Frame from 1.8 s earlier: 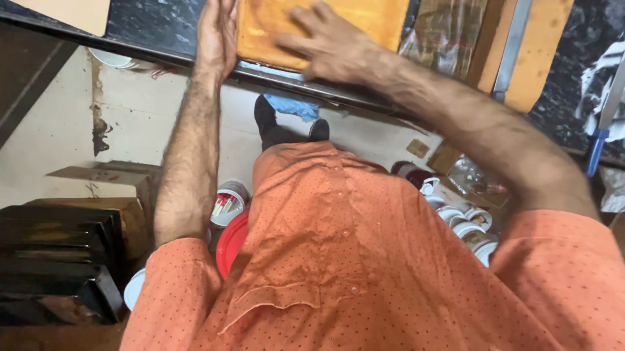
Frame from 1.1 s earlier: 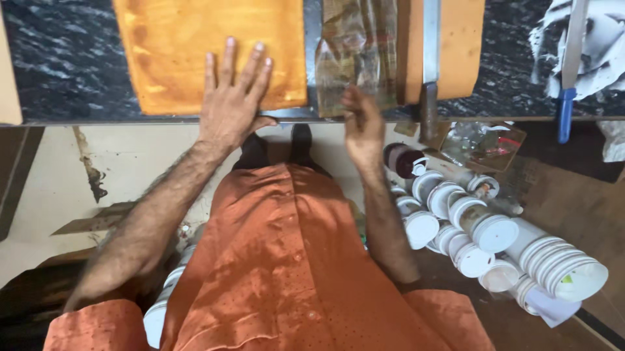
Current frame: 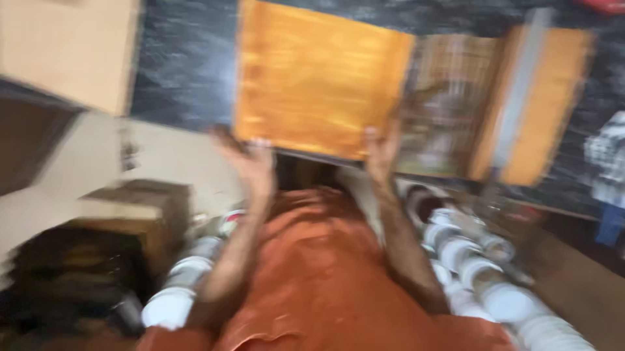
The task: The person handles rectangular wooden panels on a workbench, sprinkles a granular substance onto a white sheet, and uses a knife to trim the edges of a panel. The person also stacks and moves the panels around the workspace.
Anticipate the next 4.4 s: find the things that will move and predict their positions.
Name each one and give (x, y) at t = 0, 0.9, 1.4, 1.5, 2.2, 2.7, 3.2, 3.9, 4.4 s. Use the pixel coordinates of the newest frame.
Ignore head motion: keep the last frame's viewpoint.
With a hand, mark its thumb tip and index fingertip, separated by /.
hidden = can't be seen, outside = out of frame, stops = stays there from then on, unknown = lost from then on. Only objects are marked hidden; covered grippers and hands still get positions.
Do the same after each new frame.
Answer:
rectangular golden sponge cake slab: (320, 80) (296, 44) (238, 22) (238, 21) (287, 45) (307, 54) (308, 58) (315, 50) (303, 58)
left hand: (257, 135)/(203, 125) (259, 64)/(216, 28) (181, 29)/outside (181, 8)/outside outside outside (355, 37)/outside (383, 50)/(364, 3) unknown
right hand: (374, 125)/(401, 99) (346, 96)/(383, 68) (225, 34)/outside (227, 35)/outside (229, 13)/outside (285, 19)/outside (395, 51)/(393, 13) (564, 215)/(601, 179) (525, 229)/(542, 209)

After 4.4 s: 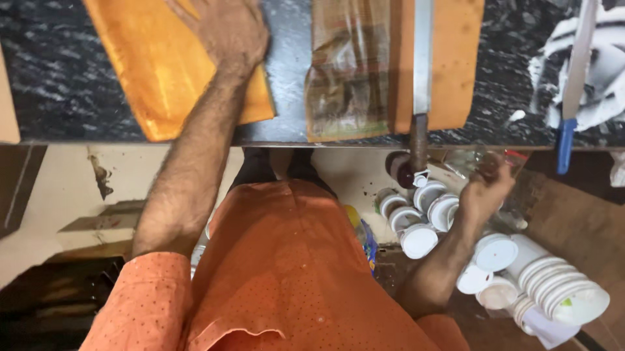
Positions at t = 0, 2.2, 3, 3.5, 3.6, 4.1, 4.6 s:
long red-handled knife: hidden hidden (309, 41) (321, 83) stops
right hand: (476, 175)/(489, 150) outside (331, 151)/(338, 136) (144, 204)/(154, 194) (147, 219)/(148, 200) (159, 121)/(149, 100) (148, 113)/(127, 96)

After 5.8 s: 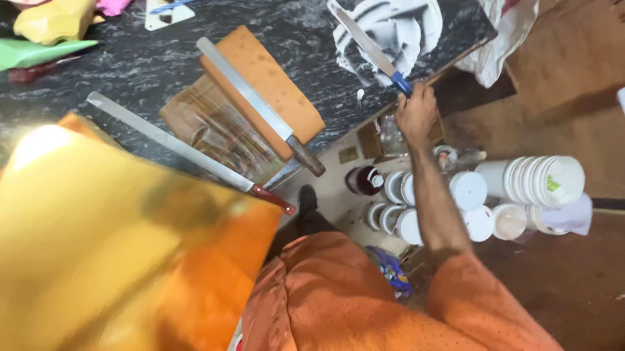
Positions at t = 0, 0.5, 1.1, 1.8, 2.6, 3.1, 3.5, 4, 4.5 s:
rectangular golden sponge cake slab: (78, 127) (78, 127) (78, 127) (78, 127) (78, 127) (78, 127) (74, 210) (46, 217) (56, 199)
square gold cake board: (122, 249) (282, 123) (290, 107) (295, 108) (283, 106) outside outside outside outside
blue-handled palette knife: (371, 51) (438, 61) (409, 54) (329, 110) (338, 95) (355, 82) stops
left hand: (138, 304)/(122, 288) (270, 146)/(258, 129) (286, 114)/(270, 90) (281, 118)/(256, 95) (239, 118)/(242, 99) outside outside (103, 303)/(137, 280) outside/(38, 243)
right hand: (398, 95)/(410, 83) (455, 99)/(456, 83) (428, 94)/(430, 77) (369, 143)/(359, 136) (380, 148)/(370, 129) (323, 121)/(316, 100) (176, 196)/(182, 207) (155, 185)/(141, 199) (141, 129)/(115, 160)

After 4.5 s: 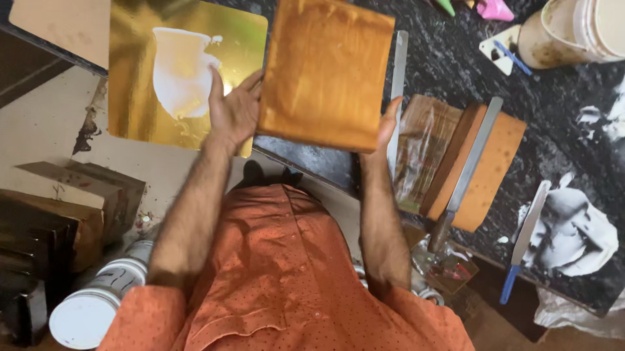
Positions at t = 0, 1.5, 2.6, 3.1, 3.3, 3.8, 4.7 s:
rectangular golden sponge cake slab: (327, 74) (188, 59) (290, 98) (296, 98) (301, 96) (295, 94) (297, 90)
square gold cake board: (186, 76) (110, 22) (278, 156) stops
long red-handled knife: (395, 117) (395, 117) (394, 160) (382, 131) (377, 125) stops
left hand: (207, 68)/(270, 70) (118, 58)/(122, 54) (282, 172)/(302, 178) (245, 91)/(214, 48) (252, 79)/(224, 39) (242, 81)/(218, 33) (251, 63)/(227, 21)
right hand: (404, 98)/(358, 85) (283, 65)/(280, 80) (366, 204)/(370, 198) (375, 169)/(387, 158) (362, 127)/(377, 113) (331, 112)/(371, 104) (311, 124)/(343, 104)

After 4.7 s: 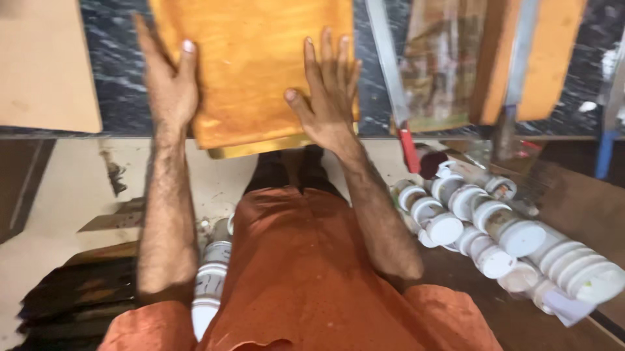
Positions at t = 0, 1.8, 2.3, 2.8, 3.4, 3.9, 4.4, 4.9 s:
rectangular golden sponge cake slab: (259, 59) (271, 88) (271, 88) (271, 88) (271, 88) (271, 88) (276, 69) (199, 105)
square gold cake board: (262, 147) (262, 147) (262, 147) (262, 147) (262, 147) (262, 147) (294, 140) (280, 117)
long red-handled knife: (391, 73) (372, 131) (371, 113) (373, 98) (371, 110) (400, 119) (388, 107) (366, 103)
thin strip of cake crust: hidden hidden hidden (364, 83) (364, 83) (384, 69) (381, 97) (381, 97)
right hand: (294, 94)/(321, 47) (353, 169)/(362, 166) (350, 156)/(358, 154) (349, 149)/(358, 148) (351, 164)/(360, 162) (373, 168)/(379, 166) (386, 174)/(390, 186) (369, 163)/(374, 173)

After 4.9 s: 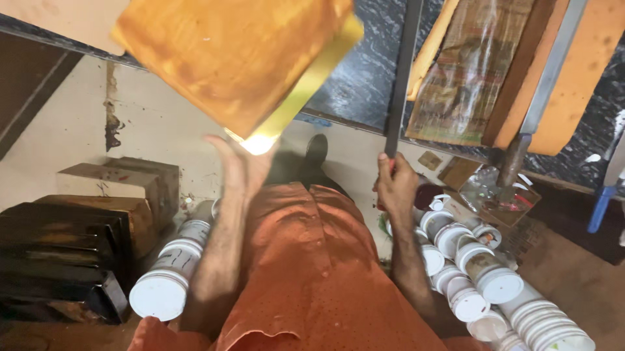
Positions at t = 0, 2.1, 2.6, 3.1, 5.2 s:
rectangular golden sponge cake slab: (234, 44) (260, 48) stops
square gold cake board: (308, 83) (349, 84) stops
long red-handled knife: (401, 78) (336, 111) (336, 100) (340, 90) (341, 80)
left hand: (211, 134)/(248, 109) (332, 57)/(320, 61) (333, 59)/(327, 55) (338, 61)/(333, 47) unknown
right hand: (382, 154)/(383, 167) (317, 150)/(327, 148) (319, 144)/(330, 142) (321, 136)/(331, 133) (330, 133)/(342, 130)

